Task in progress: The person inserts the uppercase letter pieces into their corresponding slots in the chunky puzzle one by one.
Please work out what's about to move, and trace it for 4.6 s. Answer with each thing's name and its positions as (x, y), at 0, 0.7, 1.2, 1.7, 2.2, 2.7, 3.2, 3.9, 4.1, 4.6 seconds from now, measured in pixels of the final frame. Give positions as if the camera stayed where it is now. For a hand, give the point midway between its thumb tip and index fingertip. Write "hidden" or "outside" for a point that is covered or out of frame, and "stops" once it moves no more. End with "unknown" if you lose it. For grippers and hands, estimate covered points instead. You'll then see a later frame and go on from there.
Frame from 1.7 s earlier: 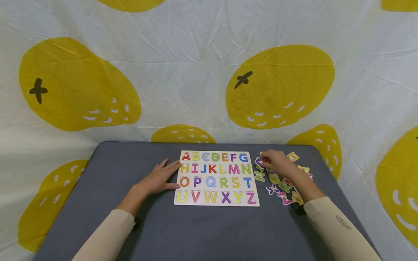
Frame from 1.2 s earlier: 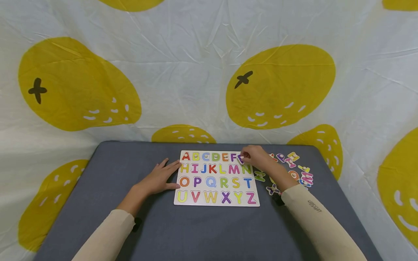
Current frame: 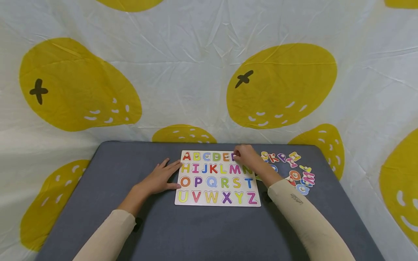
blue letter G piece: (271, 168) (271, 168) (271, 168) (272, 169) (266, 167) (253, 162) (243, 157) stops
right hand: (238, 157) (266, 160) (279, 170) (277, 170) (271, 168) (257, 164) (247, 159) (248, 158) (248, 158) (255, 159)

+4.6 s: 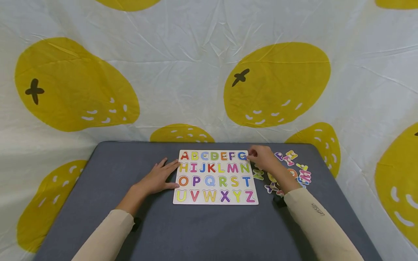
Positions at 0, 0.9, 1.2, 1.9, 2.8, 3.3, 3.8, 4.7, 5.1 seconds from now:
yellow letter H piece: (291, 154) (291, 154) (291, 154) (291, 154) (263, 154) (234, 157) (205, 161) (182, 165) (182, 165)
right hand: (253, 157) (295, 153) (297, 154) (297, 155) (270, 156) (238, 159) (207, 163) (185, 167) (185, 167)

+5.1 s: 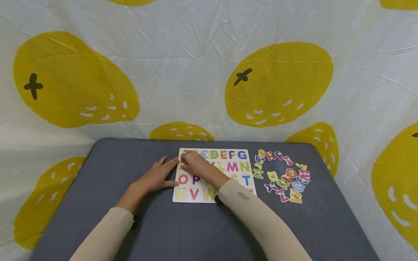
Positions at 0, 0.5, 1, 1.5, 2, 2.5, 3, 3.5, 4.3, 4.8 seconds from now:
pink letter I piece: (288, 160) (288, 160) (288, 160) (288, 160) (287, 160) (288, 160) (287, 160) (269, 158) (229, 159) (203, 163)
right hand: (185, 165) (195, 164) (224, 164) (262, 162) (290, 159) (292, 160) (292, 161) (274, 162) (231, 161) (204, 164)

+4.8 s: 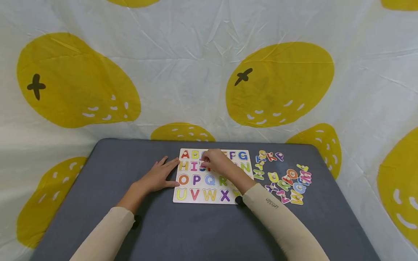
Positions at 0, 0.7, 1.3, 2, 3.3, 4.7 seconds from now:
pink letter I piece: (203, 163) (194, 165) stops
blue letter J piece: (303, 181) (303, 181) (303, 181) (303, 181) (302, 180) (286, 174)
right hand: (205, 164) (196, 167) (200, 165) (229, 167) (305, 179) (292, 176)

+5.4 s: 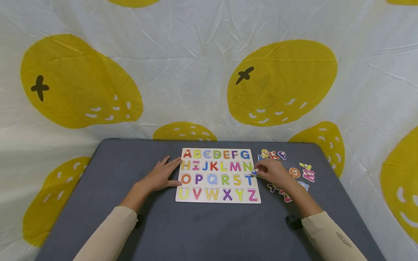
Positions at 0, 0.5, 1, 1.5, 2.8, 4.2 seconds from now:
blue letter J piece: (252, 174) (231, 170) (207, 167) stops
right hand: (260, 171) (234, 169) (213, 166) (209, 166) (219, 162) (276, 157)

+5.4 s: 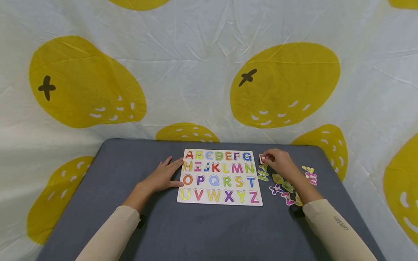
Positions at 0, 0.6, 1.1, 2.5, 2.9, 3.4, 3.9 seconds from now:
red letter K piece: (263, 159) (234, 162) (219, 166) (215, 166) stops
right hand: (268, 160) (236, 162) (221, 166) (219, 166) (242, 165) (279, 169) (303, 169)

